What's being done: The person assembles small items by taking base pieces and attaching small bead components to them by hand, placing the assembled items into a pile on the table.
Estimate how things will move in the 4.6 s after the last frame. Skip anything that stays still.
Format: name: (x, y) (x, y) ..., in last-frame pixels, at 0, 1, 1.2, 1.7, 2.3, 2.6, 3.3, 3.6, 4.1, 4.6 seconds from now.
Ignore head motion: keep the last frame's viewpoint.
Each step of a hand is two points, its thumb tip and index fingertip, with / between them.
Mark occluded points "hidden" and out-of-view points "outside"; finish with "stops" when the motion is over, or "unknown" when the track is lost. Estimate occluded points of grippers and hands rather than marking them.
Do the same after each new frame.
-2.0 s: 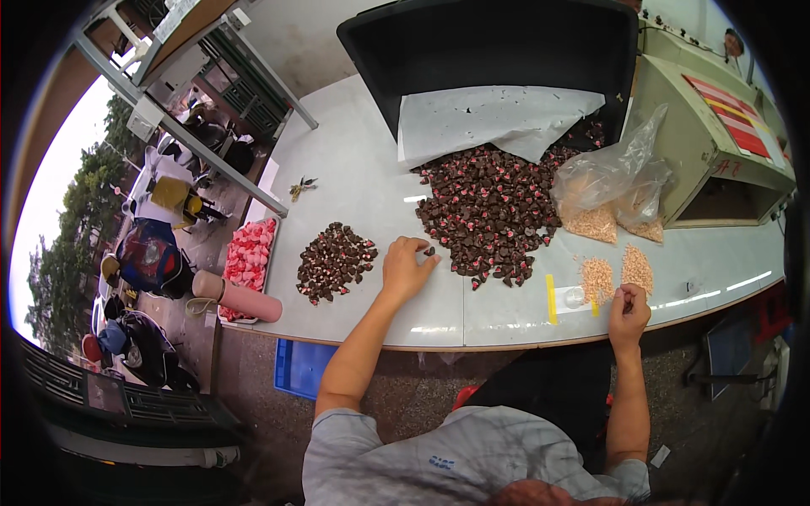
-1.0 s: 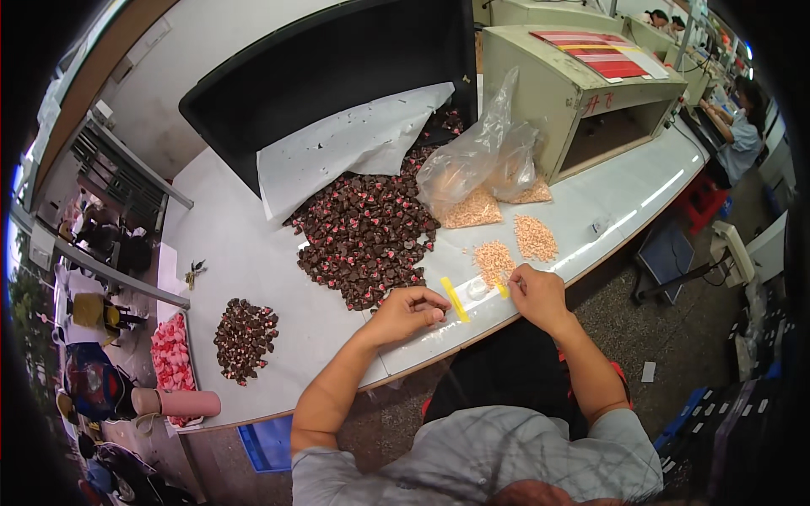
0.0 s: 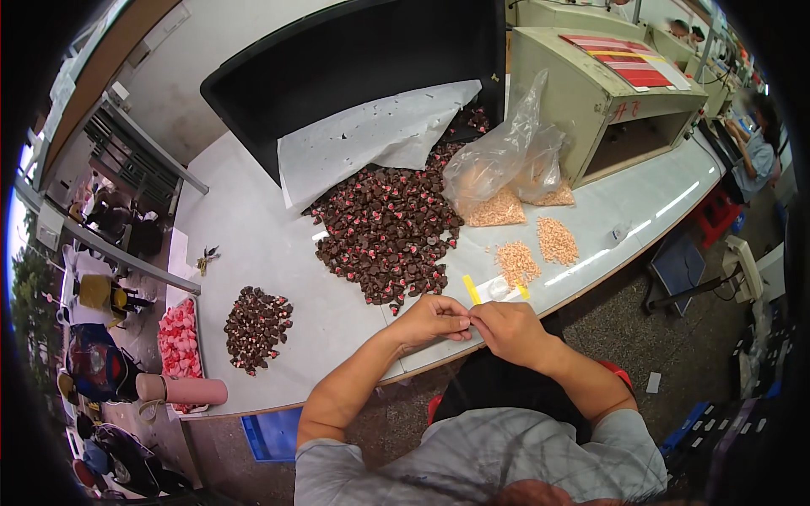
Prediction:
left hand: (468, 320)/(470, 320) (468, 329)/(470, 329) (470, 324)/(474, 321) (467, 315)/(473, 308) (464, 309)/(469, 302) (463, 309)/(469, 302) (464, 311)/(470, 303) (462, 314)/(467, 306) (463, 313)/(467, 305) (467, 322)/(473, 314)
right hand: (474, 324)/(475, 319) (480, 330)/(483, 325) (497, 312)/(499, 308) (515, 284)/(520, 283) (493, 306)/(495, 303) (479, 310)/(481, 308) (505, 290)/(506, 284) (579, 254)/(579, 253) (558, 264)/(559, 262) (556, 272)/(559, 272)

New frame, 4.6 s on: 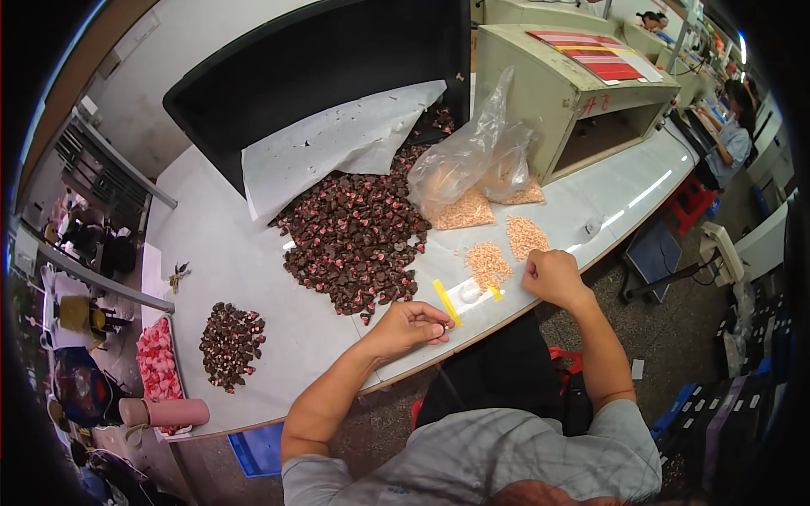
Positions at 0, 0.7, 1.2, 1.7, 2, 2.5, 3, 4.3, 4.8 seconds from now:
left hand: (441, 327)/(446, 319) (444, 331)/(446, 333) (445, 329)/(451, 325) (444, 324)/(451, 318) (442, 320)/(450, 314) (440, 319)/(449, 312) (441, 321)/(449, 316) (269, 309)/(260, 296) (251, 307)/(243, 302)
right hand: (529, 271)/(532, 270) (453, 330)/(455, 326) (473, 314)/(475, 310) (484, 287)/(489, 286) (481, 290)/(486, 288) (453, 317)/(456, 314) (451, 315)/(460, 308) (520, 251)/(525, 255) (519, 253)/(525, 257)

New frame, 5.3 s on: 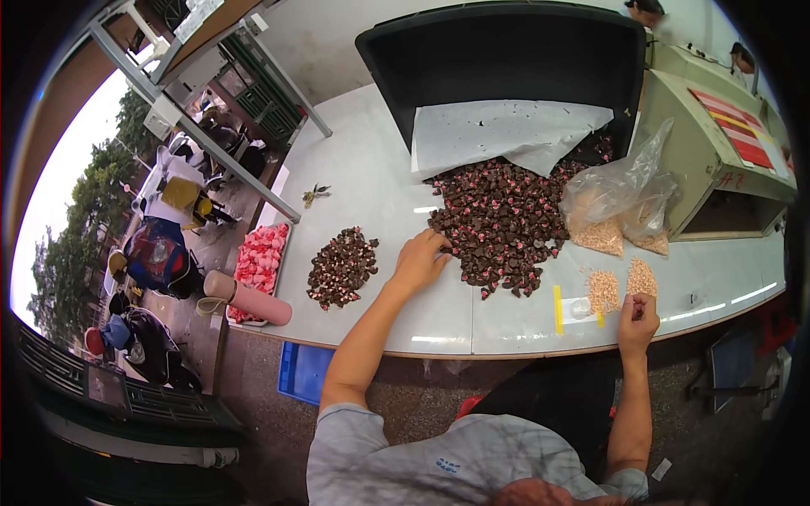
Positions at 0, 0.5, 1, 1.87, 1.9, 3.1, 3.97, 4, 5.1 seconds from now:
dark brown base piece: (444, 249) (433, 265) (468, 284) (535, 321) (535, 321) (541, 333) (543, 335) (543, 335) (547, 321)
left hand: (447, 256)/(446, 245) (439, 269)/(439, 260) (425, 276)/(426, 271) (534, 328)/(541, 320) (534, 328)/(541, 320) (544, 329)/(544, 332) (542, 334)/(544, 333) (542, 333)/(545, 333) (545, 319)/(552, 318)

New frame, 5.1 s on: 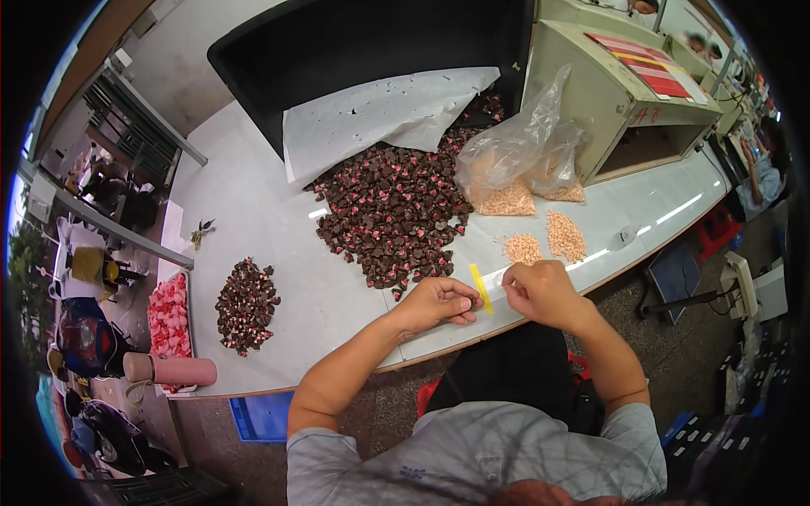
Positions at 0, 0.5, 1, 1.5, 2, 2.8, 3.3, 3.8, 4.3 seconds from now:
tiny peach bead: hidden hidden hidden (584, 262) (580, 265) (476, 306) (476, 309) (477, 313) hidden
left hand: (470, 301)/(477, 297) (468, 299)/(475, 294) (467, 299)/(472, 292) (466, 302)/(471, 295) (467, 304)/(472, 297) (470, 311)/(474, 311) (471, 312)/(473, 311) (471, 316)/(473, 316) (474, 313)/(480, 308)
right hand: (512, 286)/(514, 283) (485, 304)/(487, 298) (484, 301)/(488, 297) (581, 263)/(582, 260) (578, 264)/(580, 263) (480, 310)/(480, 301) (488, 305)/(489, 299) (483, 315)/(485, 312) (520, 277)/(525, 276)

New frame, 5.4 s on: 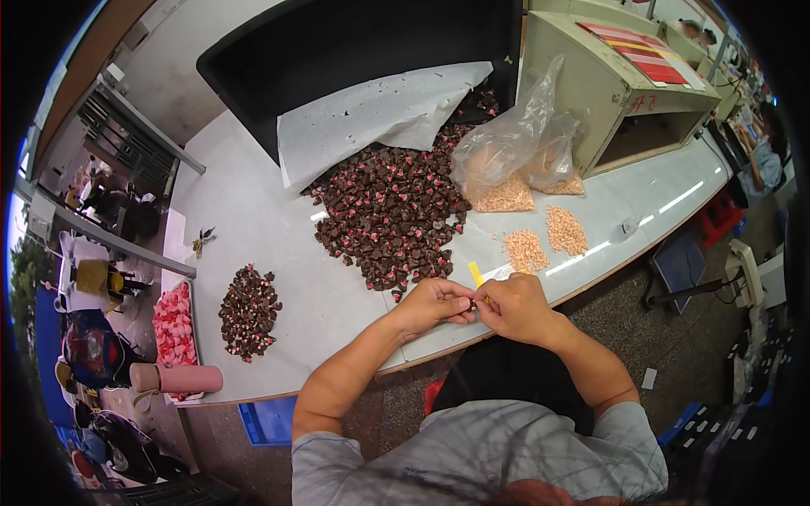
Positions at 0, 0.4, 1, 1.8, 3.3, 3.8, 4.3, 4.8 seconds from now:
dark brown base piece: (472, 305) (471, 309) (453, 293) (268, 276) hidden hidden hidden hidden
dark brown base piece: hidden hidden hidden hidden (432, 287) (461, 294) (473, 308) (474, 305)
left hand: (468, 299)/(476, 297) (467, 302)/(475, 299) (450, 289)/(458, 283) (321, 268)/(309, 261) (433, 290)/(438, 277) (463, 300)/(466, 293) (472, 309)/(478, 306) (473, 303)/(475, 303)
right hand: (483, 302)/(484, 299) (475, 300)/(486, 293) (553, 250)/(559, 253) (554, 251)/(560, 256) (546, 270)/(545, 266) (541, 274)/(543, 271) (507, 299)/(513, 296) (484, 306)/(487, 301)

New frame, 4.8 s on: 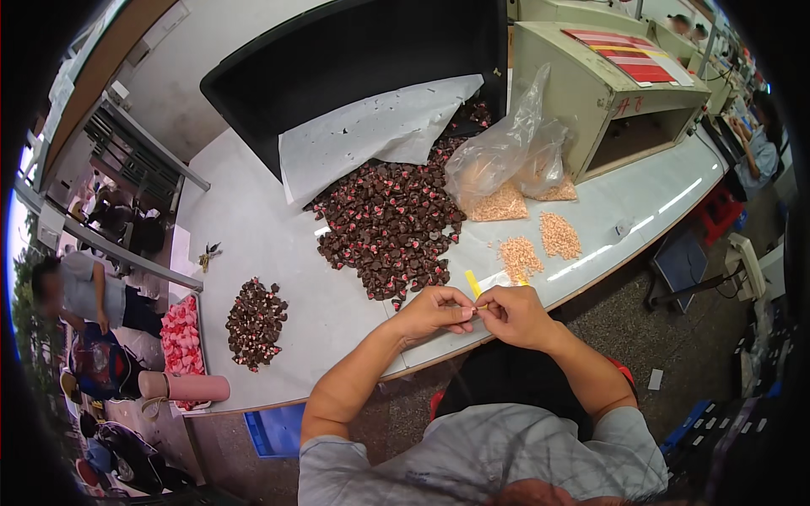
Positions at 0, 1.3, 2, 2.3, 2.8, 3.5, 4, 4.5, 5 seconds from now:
right hand: (482, 313)/(484, 307) (516, 279)/(521, 276) (485, 302)/(486, 298) (481, 303)/(483, 299) (526, 269)/(528, 267) (569, 259)/(571, 257) (553, 278)/(555, 274) (482, 307)/(482, 303) (486, 316)/(487, 310)

